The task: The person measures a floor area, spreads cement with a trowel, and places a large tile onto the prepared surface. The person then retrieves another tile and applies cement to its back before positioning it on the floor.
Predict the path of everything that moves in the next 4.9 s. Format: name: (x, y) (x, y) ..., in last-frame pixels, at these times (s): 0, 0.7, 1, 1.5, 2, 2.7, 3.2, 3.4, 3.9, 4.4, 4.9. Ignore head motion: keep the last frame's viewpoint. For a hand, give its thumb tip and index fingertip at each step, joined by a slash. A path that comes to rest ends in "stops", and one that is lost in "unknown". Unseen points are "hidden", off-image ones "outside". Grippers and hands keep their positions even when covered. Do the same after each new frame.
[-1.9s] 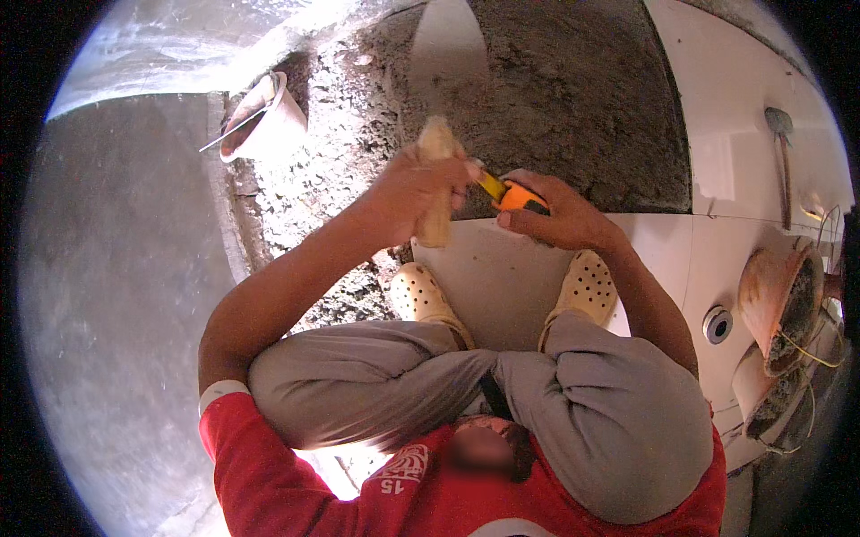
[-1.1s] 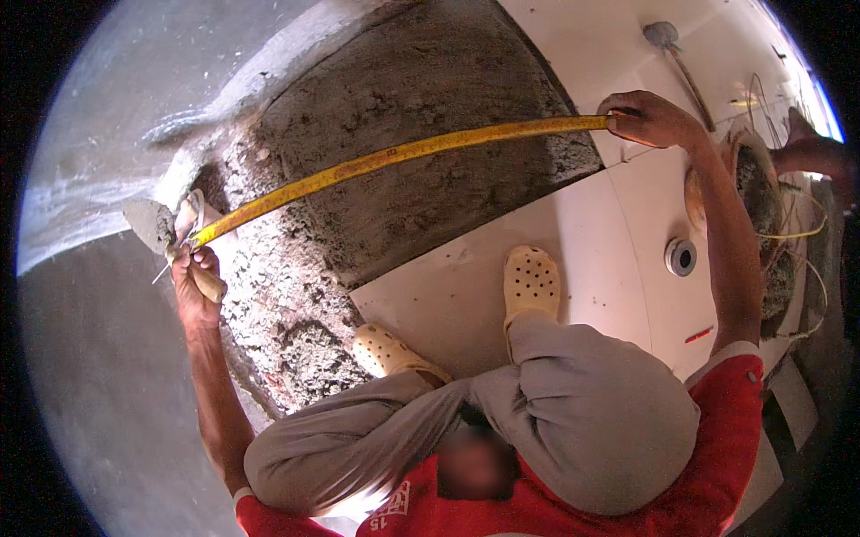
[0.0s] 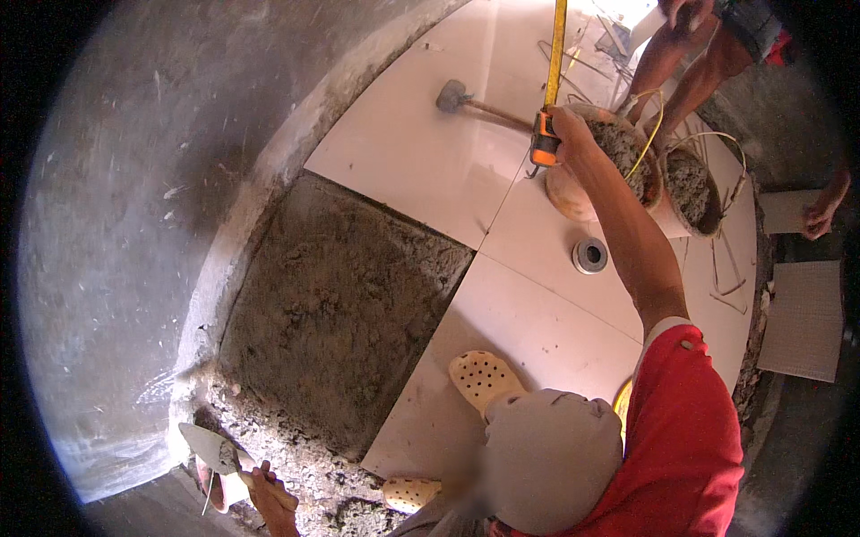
steel trowel with wooden handle: (231, 465) (237, 460) (241, 460) (244, 458) (301, 372) (422, 267) (374, 213) (381, 259) (351, 244) (308, 233) (284, 220)
left hand: (251, 469)/(256, 465) (262, 469)/(267, 466) (265, 472)/(271, 467) (268, 467)/(268, 464) (333, 418)/(334, 396) (319, 441)/(327, 440) (315, 446)/(323, 445) (315, 447)/(324, 448) (316, 453)/(323, 454) (317, 458)/(325, 461) (324, 493)/(333, 495)
right hand: (546, 110)/(543, 117) (543, 115)/(538, 120) (547, 132)/(547, 133) (485, 217)/(488, 197) (356, 426)/(345, 402) (432, 302)/(434, 276) (382, 242)/(388, 214) (399, 289)/(403, 262) (367, 269)/(362, 244) (323, 261)/(321, 236) (303, 224)/(293, 205)

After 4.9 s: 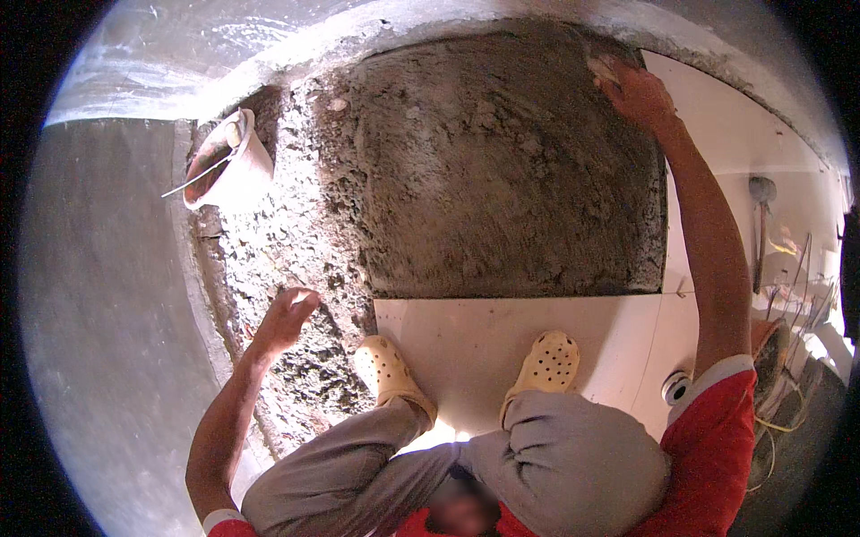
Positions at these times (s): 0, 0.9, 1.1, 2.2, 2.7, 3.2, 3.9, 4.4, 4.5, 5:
steel trowel with wooden handle: (589, 56) (526, 92) (535, 89) (578, 165) (576, 174) (591, 199) (586, 128) (630, 149) (633, 146) (653, 202)
left hand: (316, 294)/(316, 296) (304, 321)/(304, 323) (300, 319)/(303, 322) (301, 309)/(300, 308) (302, 310)/(300, 306) (304, 304)/(302, 303) (304, 307)/(303, 305) (305, 302)/(306, 303) (307, 299)/(306, 298) (310, 288)/(309, 285)
right hand: (601, 83)/(609, 60) (554, 111)/(549, 83) (565, 111)/(563, 82) (604, 205)/(602, 175) (598, 206)/(594, 181) (602, 237)/(607, 214) (594, 160)/(600, 132) (635, 186)/(639, 168) (634, 184)/(640, 164) (649, 237)/(655, 234)

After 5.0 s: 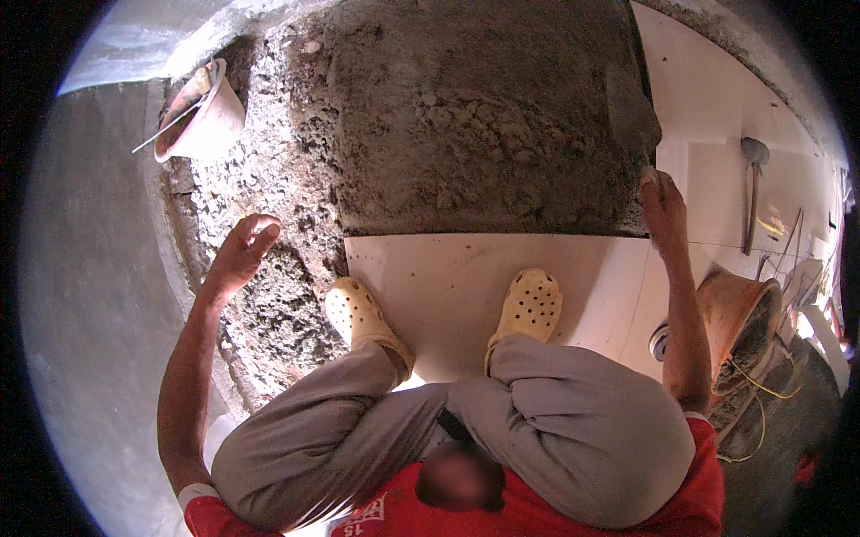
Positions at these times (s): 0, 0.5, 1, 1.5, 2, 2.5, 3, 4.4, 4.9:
steel trowel with wooden handle: (641, 142) (559, 155) (538, 153) (473, 131) (339, 172) (416, 145) (380, 172) (354, 86) (347, 59)
left hand: (276, 225)/(276, 226) (249, 250)/(252, 249) (246, 250)/(247, 247) (209, 290)/(217, 288) (178, 285)/(175, 282) (209, 274)/(207, 271) (228, 284)/(227, 282) (238, 301)/(237, 299) (236, 310)/(234, 307)
right hand: (637, 177)/(643, 176) (567, 193)/(578, 181) (548, 188)/(553, 183) (511, 174)/(506, 148) (395, 218)/(378, 193) (431, 179)/(435, 183) (390, 189)/(393, 208) (361, 100)/(356, 115) (350, 68)/(345, 81)

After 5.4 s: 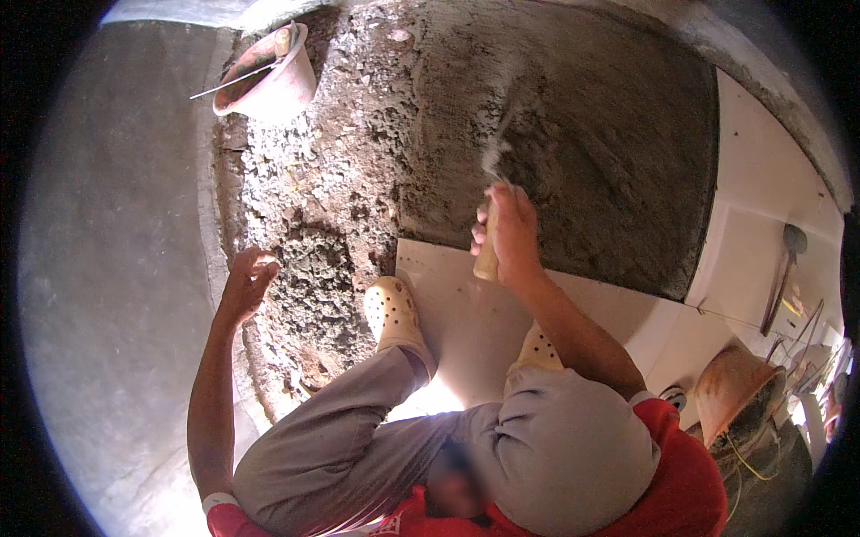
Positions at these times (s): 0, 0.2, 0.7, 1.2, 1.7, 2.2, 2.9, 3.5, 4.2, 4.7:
steel trowel with wooden handle: (494, 158) (473, 149) (511, 238) (529, 264) (602, 278) (646, 279) (573, 196) (427, 190) (631, 138) (670, 217)
left hand: (276, 266)/(270, 255) (279, 255)/(274, 244) (273, 263)/(270, 254) (279, 251)/(275, 241) (278, 237)/(276, 226) (291, 218)/(289, 203) (280, 241)/(275, 226) (248, 262)/(246, 261) (254, 238)/(254, 239) (320, 209)/(315, 209)
right hand: (493, 185)/(488, 198) (474, 174)/(473, 185) (537, 266)/(534, 273) (557, 305)/(567, 278) (623, 314)/(621, 306) (631, 306)/(623, 310) (561, 237)/(559, 245) (438, 240)/(450, 221) (628, 186)/(627, 183) (655, 244)/(665, 233)

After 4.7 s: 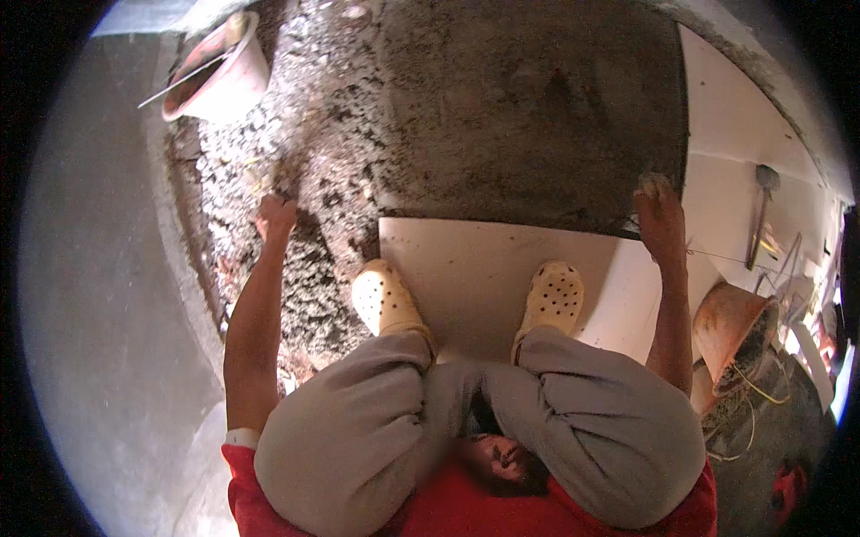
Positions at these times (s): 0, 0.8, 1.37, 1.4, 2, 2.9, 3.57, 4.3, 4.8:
steel trowel with wooden handle: (652, 164) (606, 120) (634, 149) (628, 145) (553, 145) (390, 140) (649, 142) (690, 224) (651, 236)
left hand: (285, 206)/(280, 207) (372, 225)/(368, 214) (464, 280)/(470, 266) (467, 265)/(470, 250) (490, 117)/(489, 88) (222, 298)/(211, 287) (268, 247)/(266, 226) (304, 214)/(302, 200) (310, 212)/(312, 200)
right hand: (641, 191)/(648, 180) (607, 142)/(615, 128) (621, 168)/(618, 179) (612, 166)/(610, 176) (555, 179)/(559, 173) (429, 191)/(432, 170) (639, 160)/(632, 164) (664, 235)/(670, 228) (626, 251)/(633, 244)

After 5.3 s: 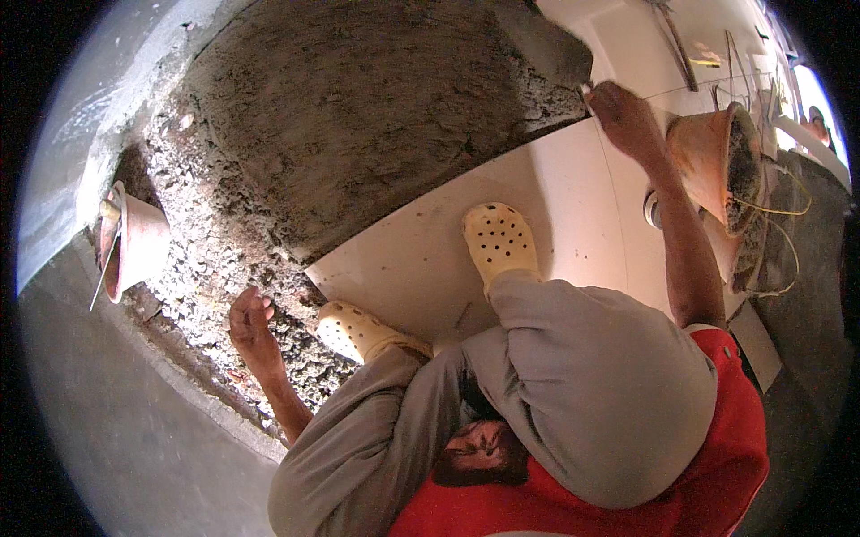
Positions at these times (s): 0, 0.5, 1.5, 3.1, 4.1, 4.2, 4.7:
steel trowel with wooden handle: (572, 74) (530, 86) (592, 165) (709, 244) hidden hidden hidden
left hand: (253, 299)/(256, 289) (429, 301)/(431, 286) (467, 316)/(467, 308) unknown
right hand: (585, 99)/(590, 85) (506, 117)/(519, 106) (606, 162)/(597, 172) (709, 398)/(695, 400) (790, 328)/(781, 326) (789, 311)/(781, 313) (836, 194)/(832, 199)

